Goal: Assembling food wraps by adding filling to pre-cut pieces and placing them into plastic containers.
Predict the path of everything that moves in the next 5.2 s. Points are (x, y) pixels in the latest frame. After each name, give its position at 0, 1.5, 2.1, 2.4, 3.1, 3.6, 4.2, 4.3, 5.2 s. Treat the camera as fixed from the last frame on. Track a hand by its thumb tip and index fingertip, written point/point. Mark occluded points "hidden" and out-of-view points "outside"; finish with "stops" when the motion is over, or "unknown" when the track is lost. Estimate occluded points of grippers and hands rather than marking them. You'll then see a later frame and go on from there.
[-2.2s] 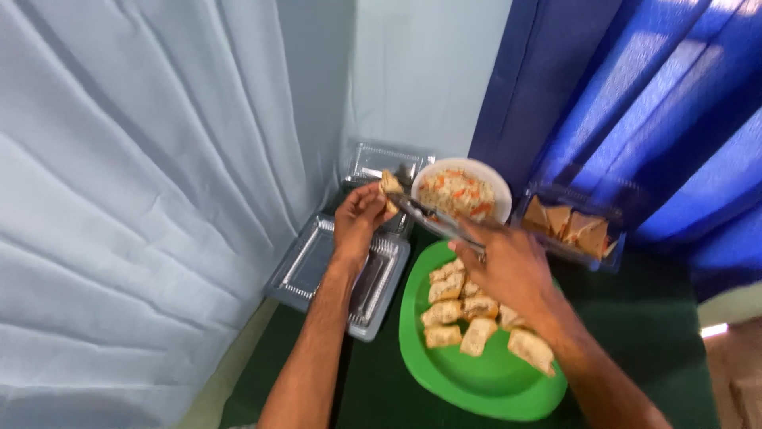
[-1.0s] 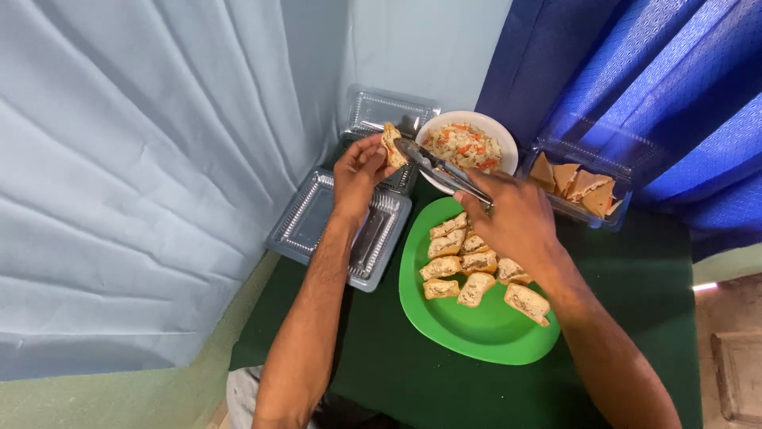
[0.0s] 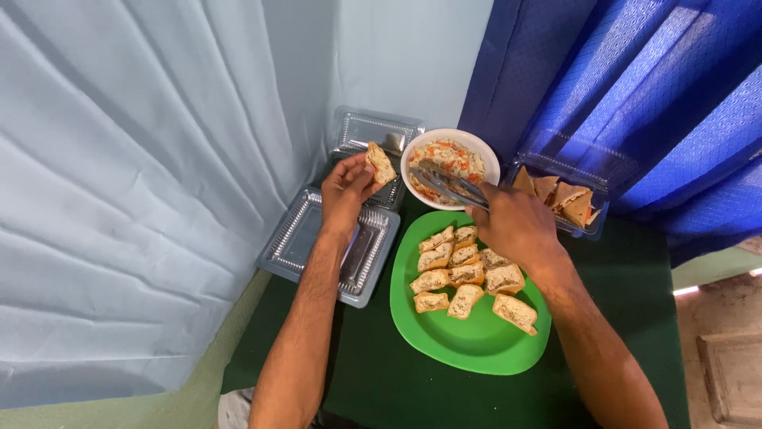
metal tongs: (456, 187) (461, 186) (463, 192) (470, 190) (470, 194) (465, 194) (483, 181) (482, 181) (473, 177)
right hand: (473, 210)/(478, 188) (475, 205)/(485, 182) (482, 213)/(486, 188) (486, 212)/(491, 186) (484, 215)/(493, 196) (479, 213)/(486, 193) (502, 202)/(506, 184) (500, 204)/(508, 183) (488, 198)/(494, 177)

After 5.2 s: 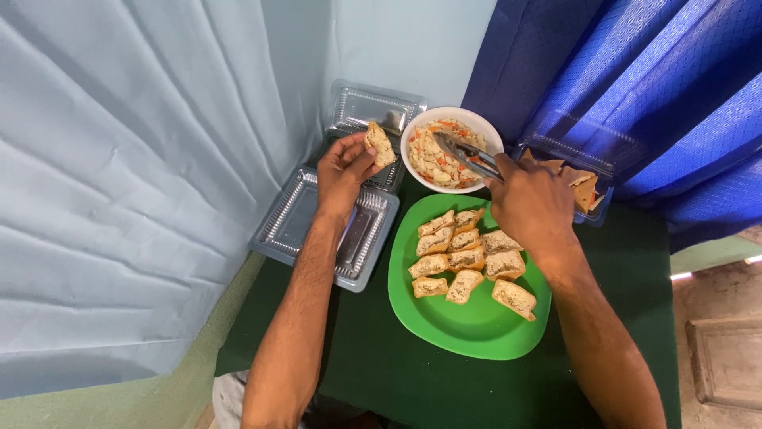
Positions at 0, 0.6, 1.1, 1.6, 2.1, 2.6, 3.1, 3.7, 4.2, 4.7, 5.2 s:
metal tongs: (475, 158) (464, 177) (464, 168) (440, 168) (434, 176) (434, 173) (450, 160) (483, 154) (483, 155) (479, 165) (476, 166)
right hand: (490, 181)/(497, 159) (482, 196)/(483, 173) (481, 186)/(484, 165) (465, 187)/(461, 169) (458, 195)/(455, 174) (458, 193)/(456, 171) (468, 184)/(470, 159) (498, 175)/(506, 158) (496, 176)/(506, 159) (494, 187)/(505, 170) (489, 184)/(504, 170)

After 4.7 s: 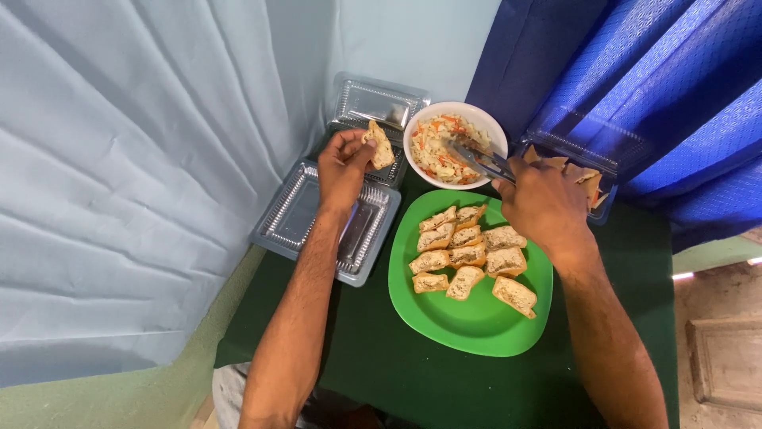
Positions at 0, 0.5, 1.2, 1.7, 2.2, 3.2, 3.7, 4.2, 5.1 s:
metal tongs: (486, 162) (483, 163) (480, 160) (481, 165) (494, 166) (494, 156) (491, 149) (466, 161) (455, 158)
right hand: (500, 184)/(512, 168) (495, 181)/(510, 167) (494, 180)/(504, 167) (493, 185)/(503, 175) (509, 187)/(517, 164) (508, 184)/(513, 156) (505, 171)/(513, 150) (493, 179)/(482, 163) (480, 176)/(475, 155)

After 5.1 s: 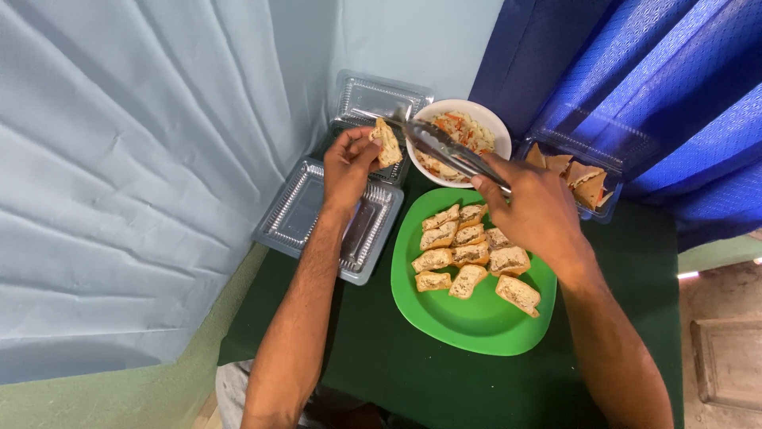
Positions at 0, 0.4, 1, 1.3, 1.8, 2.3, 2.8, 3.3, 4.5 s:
metal tongs: (458, 157) (487, 148) (483, 147) (488, 153) (481, 155) (478, 156) (462, 158) (441, 173) (435, 168)
left hand: (381, 140)/(376, 130) (375, 140)/(364, 133) (371, 132)/(364, 130) (361, 128)/(363, 130) (366, 130)/(365, 129) (365, 131)/(366, 131) (370, 132)/(369, 130) (380, 140)/(377, 135) (381, 143)/(377, 136)
right hand: (484, 176)/(480, 155) (500, 172)/(511, 153) (499, 169)/(512, 148) (502, 172)/(509, 155) (500, 175)/(504, 154) (496, 176)/(500, 154) (486, 186)/(483, 162) (465, 190)/(458, 173) (456, 192)/(458, 171)

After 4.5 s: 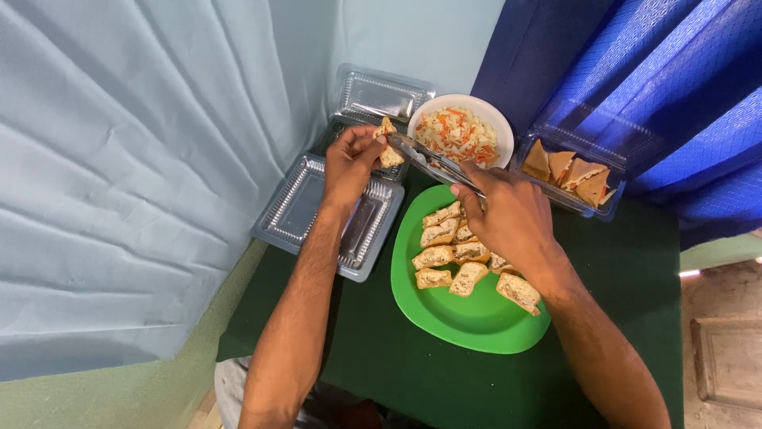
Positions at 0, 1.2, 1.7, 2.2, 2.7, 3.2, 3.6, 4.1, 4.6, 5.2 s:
triangular fried tofu piece: (387, 142) (387, 140) (380, 133) (374, 131) (375, 134) (376, 134) (377, 135) (379, 136) stops
metal tongs: (437, 164) (434, 165) (474, 145) (489, 159) (477, 164) (480, 158) (480, 162) (472, 164) (475, 147) (445, 154)
left hand: (383, 139)/(378, 132) (379, 133)/(379, 127) (364, 127)/(369, 123) (358, 128)/(363, 121) (359, 129)/(362, 122) (361, 129)/(364, 123) (362, 129)/(365, 123) (364, 130)/(367, 124) (366, 132)/(369, 125) (370, 134)/(372, 127)
right hand: (458, 189)/(461, 167) (457, 191)/(458, 167) (494, 176)/(501, 150) (509, 178)/(515, 156) (501, 183)/(500, 164) (499, 180)/(509, 157) (499, 181)/(501, 162) (491, 184)/(494, 163) (496, 168)/(500, 143) (471, 181)/(473, 155)

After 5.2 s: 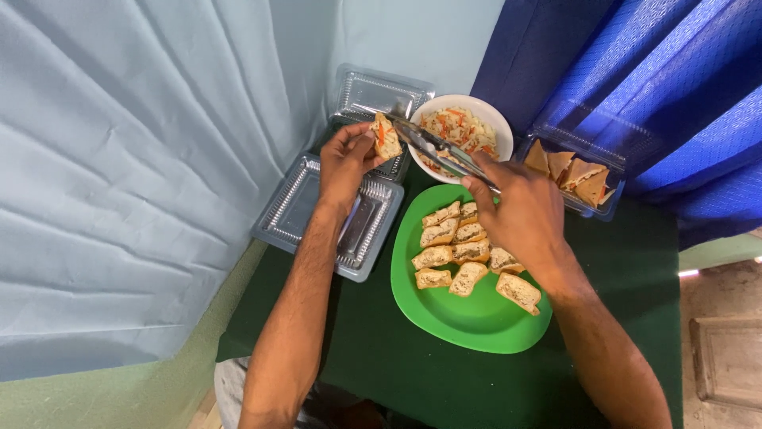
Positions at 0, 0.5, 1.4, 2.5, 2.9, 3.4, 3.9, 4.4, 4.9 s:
metal tongs: (445, 154) (492, 142) (499, 141) (470, 148) (446, 160) (446, 156) (441, 166) (439, 163) (480, 148)
right hand: (471, 180)/(473, 155) (505, 167)/(521, 145) (511, 169)/(528, 144) (491, 175)/(497, 149) (470, 184)/(470, 162) (473, 182)/(472, 157) (462, 190)/(464, 167) (456, 191)/(463, 174) (498, 175)/(507, 152)

